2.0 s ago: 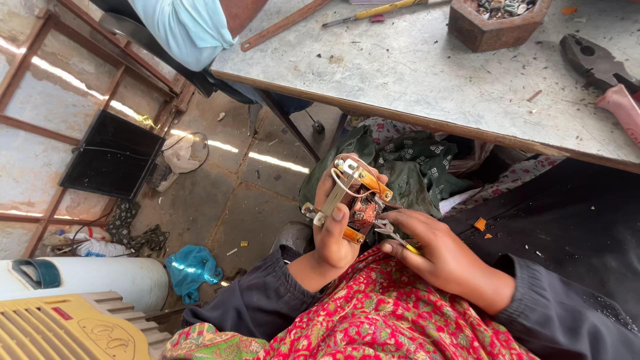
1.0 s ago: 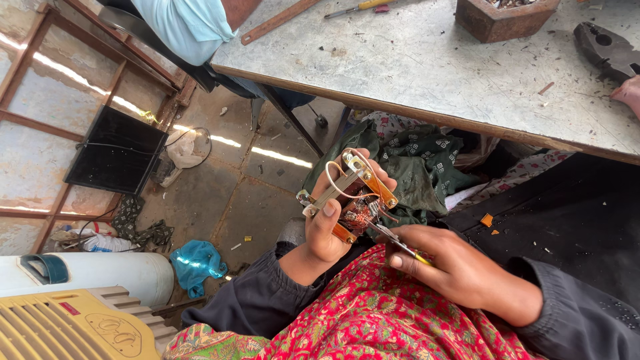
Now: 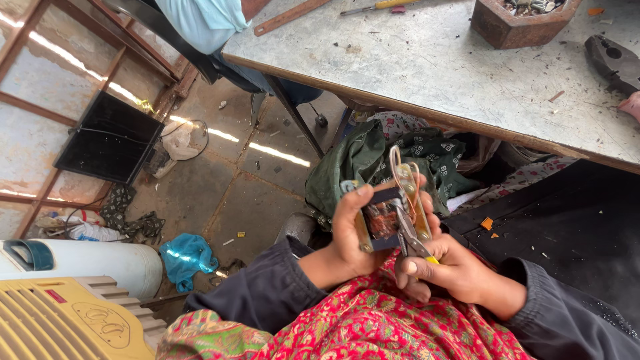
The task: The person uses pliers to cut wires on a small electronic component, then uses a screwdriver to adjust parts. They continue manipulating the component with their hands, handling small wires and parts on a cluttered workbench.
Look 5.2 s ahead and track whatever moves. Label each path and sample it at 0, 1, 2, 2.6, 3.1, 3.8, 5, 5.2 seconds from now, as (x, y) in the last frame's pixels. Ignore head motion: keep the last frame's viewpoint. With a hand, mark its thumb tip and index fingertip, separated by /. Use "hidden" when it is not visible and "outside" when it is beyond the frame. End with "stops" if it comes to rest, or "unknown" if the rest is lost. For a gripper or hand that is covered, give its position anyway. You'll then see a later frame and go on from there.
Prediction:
small transformer with copper coil: (386, 213) (366, 194) (363, 197) (370, 193) (368, 188) (366, 195) (371, 193) (371, 197)
yellow and red handled wire cutters: (414, 241) (409, 239) (407, 242) (402, 239) (405, 231) (409, 237) (411, 243) (415, 241)
left hand: (363, 184)/(423, 178) (367, 203)/(384, 162) (342, 183)/(380, 160) (362, 196)/(377, 160) (358, 183)/(377, 156) (366, 206)/(382, 162) (353, 183)/(387, 154) (359, 192)/(390, 158)
right hand: (406, 265)/(404, 286) (397, 251)/(401, 235) (394, 261)/(398, 245) (391, 250)/(404, 246) (390, 241)/(400, 227) (398, 249)/(405, 243) (402, 261)/(404, 255) (401, 253)/(410, 249)

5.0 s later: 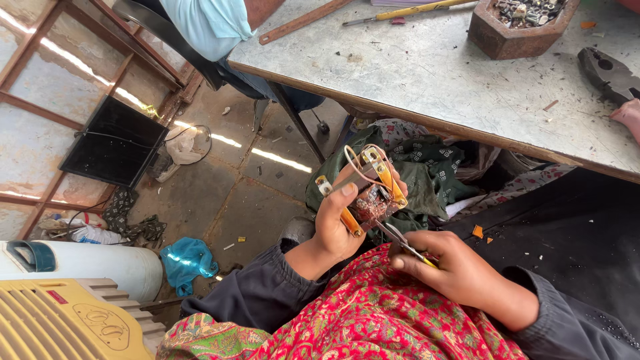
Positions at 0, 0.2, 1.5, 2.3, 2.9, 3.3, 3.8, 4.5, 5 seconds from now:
small transformer with copper coil: (365, 195) (365, 199) (364, 199) (368, 195) (360, 199) (361, 199) (358, 196) (418, 201) (476, 210)
yellow and red handled wire cutters: (406, 246) (410, 244) (409, 242) (407, 242) (407, 241) (405, 246) (420, 236) (448, 261) (495, 275)
left hand: (348, 184)/(382, 157) (353, 194)/(384, 160) (353, 188)/(379, 165) (374, 204)/(382, 162) (338, 197)/(374, 162) (331, 207)/(374, 161) (327, 198)/(368, 154) (397, 206)/(437, 162) (475, 244)/(490, 167)
right hand: (397, 263)/(399, 258) (395, 256)/(406, 252) (393, 253)/(399, 239) (393, 254)/(403, 266) (399, 254)/(402, 245) (400, 256)/(409, 231) (422, 247)/(427, 227) (447, 274)/(453, 249) (483, 283)/(501, 270)

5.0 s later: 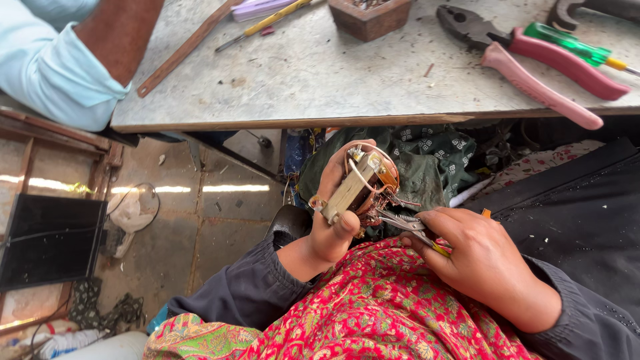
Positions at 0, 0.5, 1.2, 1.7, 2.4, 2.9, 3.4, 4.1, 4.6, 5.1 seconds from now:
small transformer with copper coil: (357, 188) (394, 179) (402, 184) (401, 181) (403, 179) (400, 179) (403, 180) (398, 177) (405, 180) (408, 181)
yellow and red handled wire cutters: (420, 233) (436, 223) (441, 215) (434, 212) (436, 218) (436, 219) (431, 222) stops
left hand: (349, 223)/(368, 143) (387, 166)/(406, 143) (393, 155)/(418, 165) (393, 159)/(416, 165) (389, 152)/(418, 164) (387, 148)/(412, 158) (391, 157)/(416, 162) (375, 146)/(416, 159) (400, 160)/(425, 156) (407, 163)/(425, 156)
right hand: (411, 244)/(424, 226) (425, 233)/(444, 231) (437, 226)/(459, 230) (441, 224)/(460, 220) (434, 228)/(457, 219) (432, 228)/(456, 227) (423, 232)/(442, 236) (423, 229)/(432, 237) (425, 232)/(430, 249) (428, 233)/(432, 253)

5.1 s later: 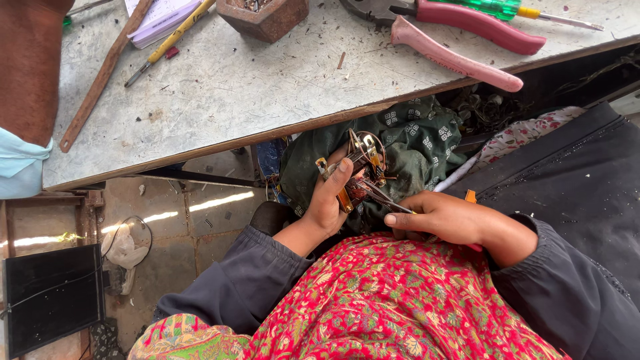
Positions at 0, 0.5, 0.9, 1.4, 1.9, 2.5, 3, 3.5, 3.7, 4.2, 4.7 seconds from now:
small transformer with copper coil: (355, 175) (353, 174) (361, 172) (351, 177) (382, 190) (413, 163) (412, 153) (405, 152) (405, 156) (399, 155) (373, 184)
yellow and red handled wire cutters: (393, 204) (391, 182) (422, 210) (517, 0) outside stops
left hand: (346, 159)/(369, 144) (342, 153)/(366, 145) (338, 152)/(370, 150) (316, 143)/(367, 145) (338, 158)/(391, 166) (390, 212)/(373, 149) (390, 181)/(382, 152) (387, 175)/(381, 159) (387, 176)/(379, 161) (380, 173)/(375, 161) (355, 189)/(353, 177)
right hand: (389, 219)/(401, 236) (382, 194)/(386, 215) (407, 221)/(412, 187) outside (390, 232)/(384, 159) (427, 205)/(427, 127) (410, 192)/(426, 130) (401, 192)/(420, 134) (397, 192)/(416, 137) (396, 192)/(413, 138) (397, 197)/(394, 169)

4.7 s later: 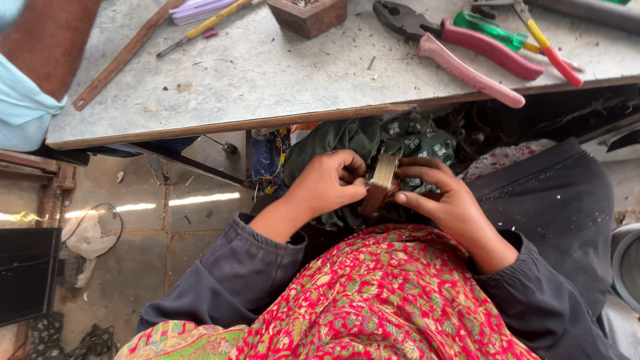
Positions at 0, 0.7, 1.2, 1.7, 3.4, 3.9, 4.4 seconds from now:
small transformer with copper coil: (381, 184) (378, 186) (394, 212) (395, 225) (362, 201) (363, 189) (353, 186)
green handled screwdriver: outside outside outside outside outside outside (543, 148)
left hand: (365, 185)/(364, 175) (357, 191)/(362, 177) (371, 216)/(373, 205) (374, 237)/(372, 225) (318, 145)/(383, 163) (319, 152)/(371, 167) (318, 150)/(367, 163)
right hand: (401, 199)/(401, 174) (403, 199)/(395, 180) (410, 233)/(406, 215) (414, 238)/(408, 230) (567, 58)/(570, 22) unknown

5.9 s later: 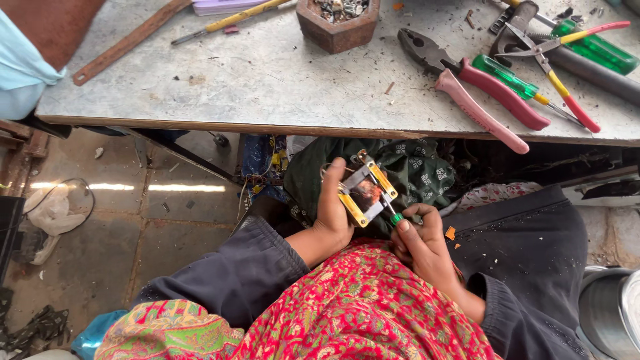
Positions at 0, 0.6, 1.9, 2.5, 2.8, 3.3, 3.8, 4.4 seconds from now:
small transformer with copper coil: (365, 192) (388, 196) (371, 214) (368, 219) (368, 221) (365, 216) (380, 213) (371, 208)
green handled screwdriver: (394, 215) (405, 212) (416, 219) (401, 222) (401, 223) (399, 221) (399, 221) (408, 228)
left hand: (337, 161)/(374, 168) (383, 194)/(378, 167) (378, 199)/(373, 190) (376, 188)/(364, 198) (374, 186)/(362, 204) (373, 181)/(362, 199) (383, 189)/(376, 181) (354, 232)/(375, 174)
right hand: (404, 224)/(405, 214) (387, 230)/(407, 222) (421, 230)/(422, 225) (403, 228)/(405, 219) (404, 229)/(406, 220) (407, 229)/(407, 220) (403, 228)/(405, 225) (408, 236)/(404, 217)

